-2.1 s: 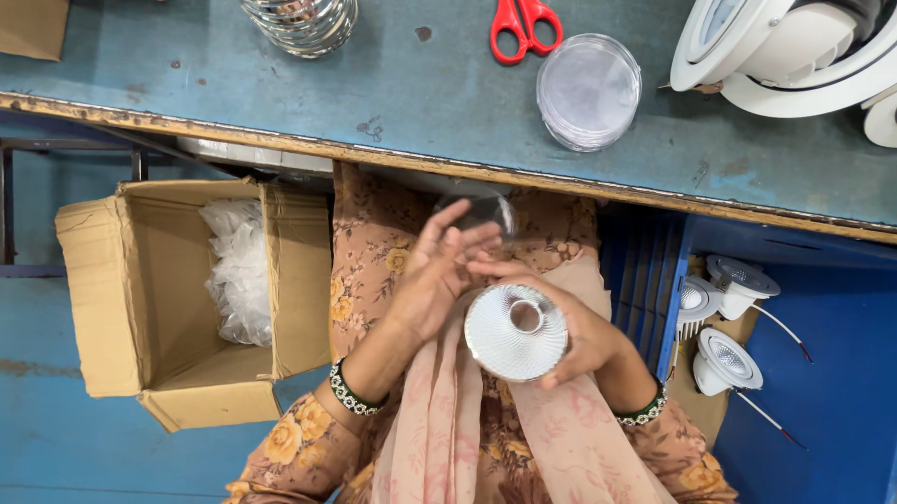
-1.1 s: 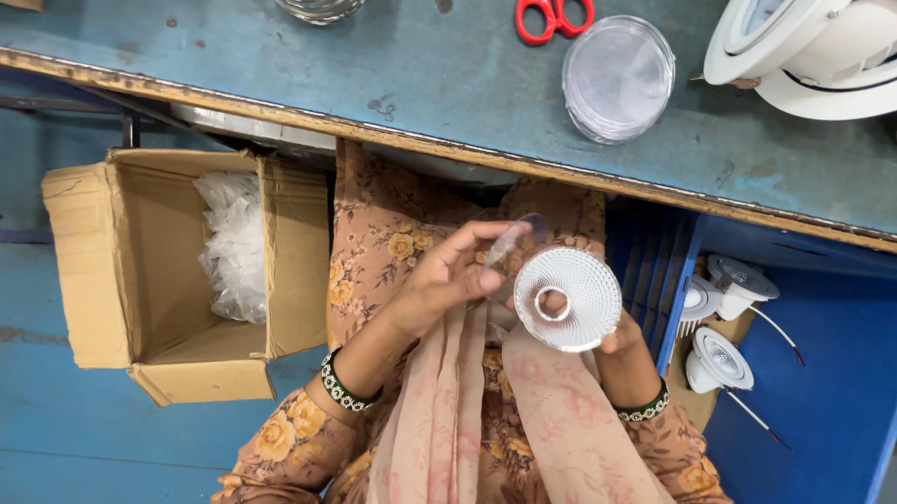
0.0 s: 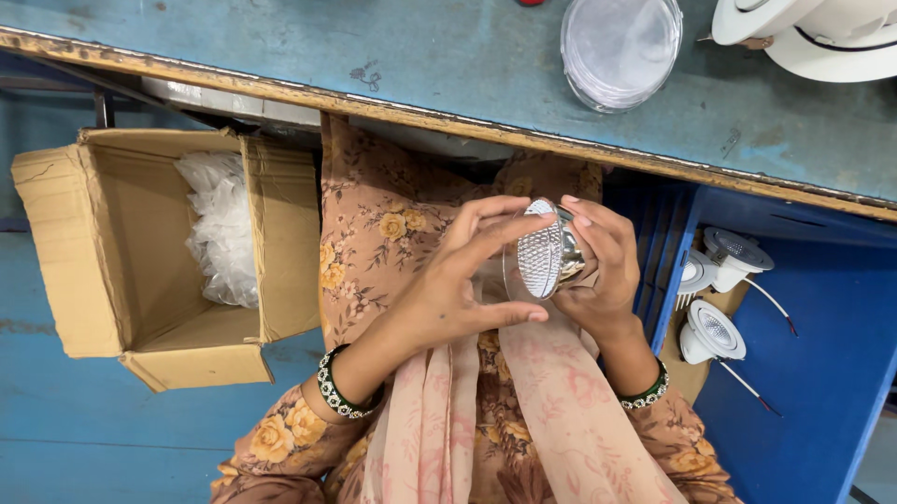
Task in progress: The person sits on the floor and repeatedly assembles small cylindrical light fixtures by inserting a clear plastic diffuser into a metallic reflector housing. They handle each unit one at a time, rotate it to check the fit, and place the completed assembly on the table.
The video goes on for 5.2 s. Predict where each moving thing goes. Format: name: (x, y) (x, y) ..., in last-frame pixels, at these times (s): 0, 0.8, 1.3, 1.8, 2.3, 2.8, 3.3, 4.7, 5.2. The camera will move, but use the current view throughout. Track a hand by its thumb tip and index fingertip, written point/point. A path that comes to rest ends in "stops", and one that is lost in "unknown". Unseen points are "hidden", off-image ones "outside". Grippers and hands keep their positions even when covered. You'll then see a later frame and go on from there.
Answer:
silver faceted reflector cup: (554, 251) (548, 252) (548, 256) (536, 255) (530, 247) (537, 250) (538, 264) (527, 271) (517, 256)
left hand: (541, 320)/(549, 221) (542, 323)/(551, 230) (542, 325)/(550, 230) (536, 317)/(545, 225) (515, 272)/(557, 247) (529, 272)/(521, 205) (525, 279)/(539, 215) (527, 271)/(534, 238) (488, 236)/(494, 214)
right hand: (523, 255)/(579, 217) (517, 264)/(576, 219) (514, 272)/(573, 220) (505, 281)/(560, 215) (504, 259)/(534, 216) (540, 258)/(561, 213) (546, 269)/(556, 254) (539, 266)/(548, 247) (509, 265)/(517, 215)

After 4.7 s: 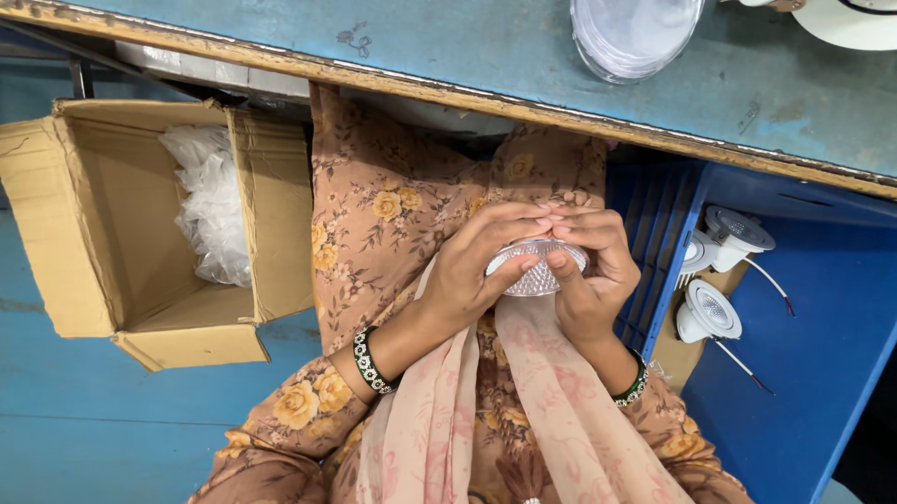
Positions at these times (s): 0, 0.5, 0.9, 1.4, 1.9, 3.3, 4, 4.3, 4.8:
silver faceted reflector cup: (537, 263) (518, 246) (513, 226) (540, 268) outside hidden outside stops
clear plastic diffuser disc: (537, 267) (521, 249) (513, 226) (541, 271) outside hidden outside stops
clear plastic diffuser disc: (636, 24) (636, 24) (636, 24) (636, 24) (636, 24) (636, 24) (636, 24) (642, 4) (584, 169)
left hand: (535, 260)/(543, 225) (494, 223)/(500, 199) (459, 186)/(485, 182) (542, 243)/(540, 214) (452, 199)/(466, 172) (496, 220)/(504, 203) (498, 80)/outside (602, 213)/(640, 126) (584, 264)/(592, 132)
right hand: (547, 254)/(557, 234) (516, 254)/(525, 200) (487, 308)/(539, 211) (562, 232)/(502, 218) outside (659, 120)/(693, 100) (654, 98)/(680, 89) (662, 102)/(691, 88) (611, 143)/(631, 136)

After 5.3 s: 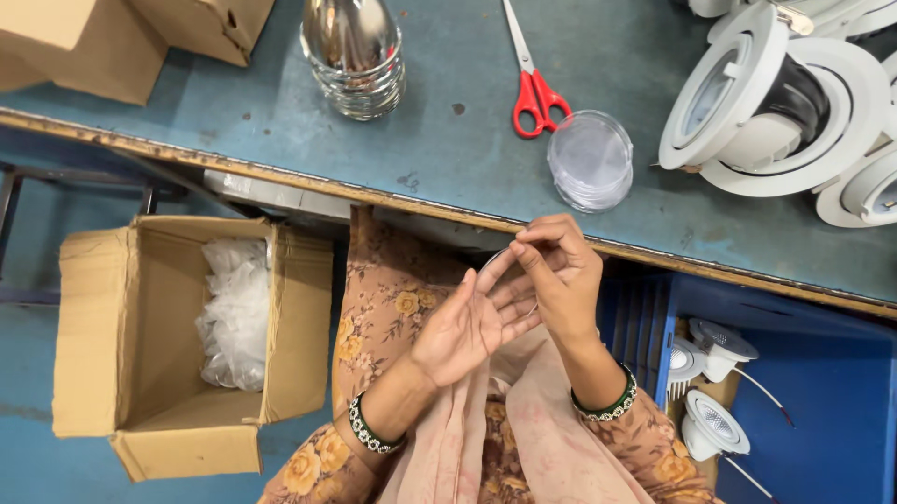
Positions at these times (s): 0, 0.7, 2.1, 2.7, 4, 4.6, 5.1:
silver faceted reflector cup: (348, 31) (348, 31) (556, 253) (543, 287) (524, 295) (533, 285) (531, 299)
clear plastic diffuser disc: (502, 266) (463, 257) (469, 271) (515, 291) (503, 302) (534, 297) (531, 318)
left hand: (467, 265)/(522, 248) (410, 251)/(475, 239) (460, 307)/(458, 231) (525, 350)/(514, 248) (515, 348)/(511, 263) (525, 328)/(499, 249) (521, 322)/(524, 267)
right hand: (516, 248)/(523, 241) (455, 172)/(468, 127) (599, 279)/(592, 260) (557, 326)/(575, 271) (544, 331)/(547, 279) (541, 302)/(545, 255) (538, 312)/(538, 292)

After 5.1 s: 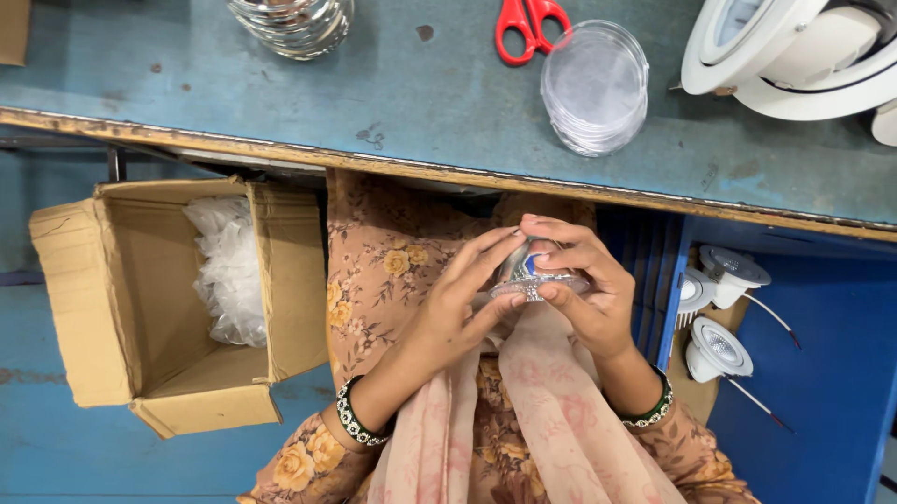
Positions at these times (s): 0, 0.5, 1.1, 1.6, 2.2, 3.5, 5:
silver faceted reflector cup: (533, 274) (541, 257) (532, 293) (525, 292) (523, 287) outside outside
clear plastic diffuser disc: (533, 288) (546, 266) (532, 297) (525, 296) (523, 288) outside outside
silver faceted reflector cup: outside outside outside outside outside outside (449, 124)
left hand: (521, 298)/(523, 234) (520, 286)/(506, 226) (518, 290)/(525, 248) (512, 288)/(517, 249) (513, 300)/(491, 223) outside (364, 91)/(435, 75)
right hand: (540, 287)/(540, 262) (592, 240)/(572, 230) (537, 284)/(542, 259) (531, 278)/(534, 259) (526, 286)/(526, 238) (660, 195)/(679, 173) (654, 183)/(674, 168)

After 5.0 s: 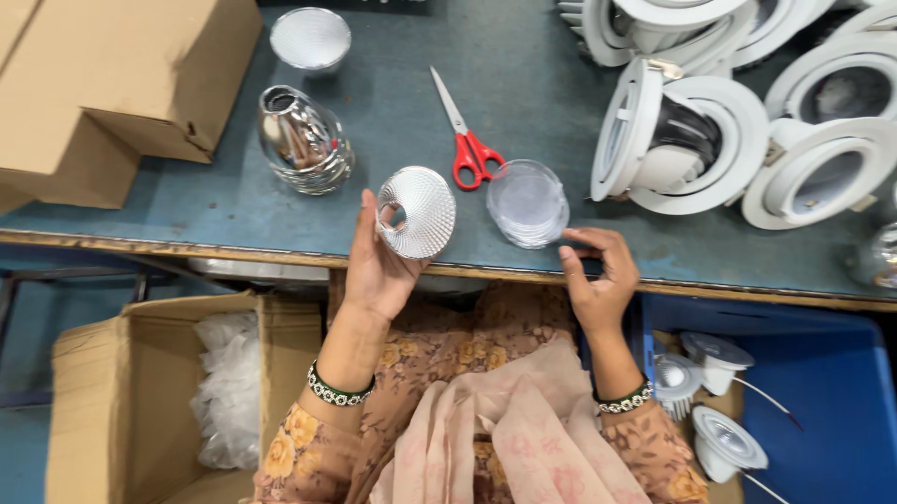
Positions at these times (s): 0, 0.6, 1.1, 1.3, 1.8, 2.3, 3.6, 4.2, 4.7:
silver faceted reflector cup: (413, 213) (419, 213) (421, 220) (418, 223) (450, 311) (462, 310) (480, 325) stops
clear plastic diffuser disc: (526, 197) (525, 194) (533, 190) (565, 233) (533, 305) (529, 315) (510, 326) stops
left hand: (356, 194)/(405, 185) (364, 213)/(402, 188) (365, 222)/(400, 192) (361, 223)/(397, 194) (402, 295)/(435, 273) (447, 316)/(445, 277) (488, 357)/(476, 303) stops
right hand: (565, 245)/(575, 233) (498, 219)/(522, 168) (496, 221)/(529, 173) (597, 248)/(554, 220) (546, 295)/(528, 265) (539, 336)/(521, 261) (495, 356)/(502, 282) (491, 364)/(497, 284) (492, 370)/(500, 286)

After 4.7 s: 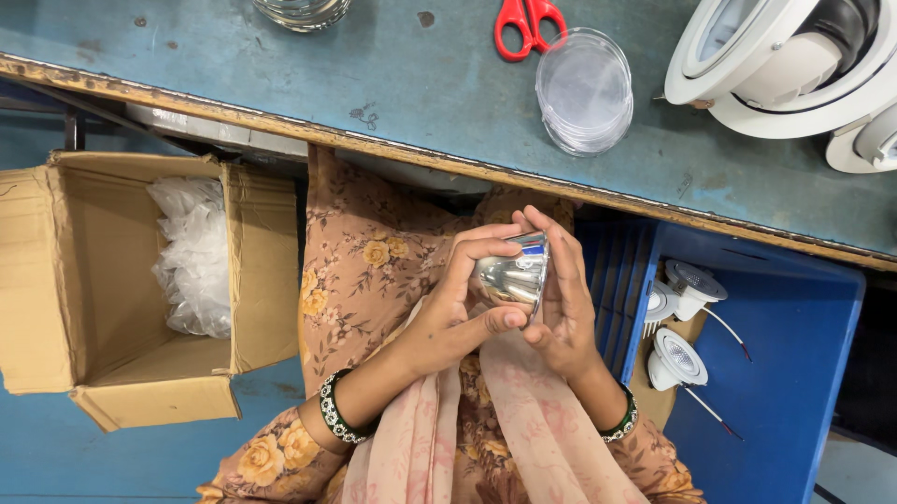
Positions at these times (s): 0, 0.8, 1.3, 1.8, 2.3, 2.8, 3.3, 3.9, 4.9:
silver faceted reflector cup: (513, 272) (522, 280) (525, 292) (528, 295) (523, 298) (534, 282) (534, 284) (522, 291) (558, 268)
clear plastic diffuser disc: (541, 276) (527, 295) (526, 298) (528, 299) (523, 301) (535, 290) (536, 292) (524, 298) (558, 270)
left hand: (522, 319)/(515, 247) (520, 311)/(517, 241) (519, 302)/(518, 238) (520, 301)/(521, 243) (510, 303)/(512, 246) (528, 301)/(517, 237) (532, 303)/(521, 239) (528, 307)/(512, 237) (549, 327)/(539, 238)
right hand: (529, 333)/(553, 228) (542, 295)/(543, 257) (539, 291)/(538, 254) (546, 279)/(541, 256) (541, 281)/(537, 262) (548, 282)/(545, 256) (548, 280)/(548, 263) (542, 275)/(539, 261) (597, 245)/(579, 231)

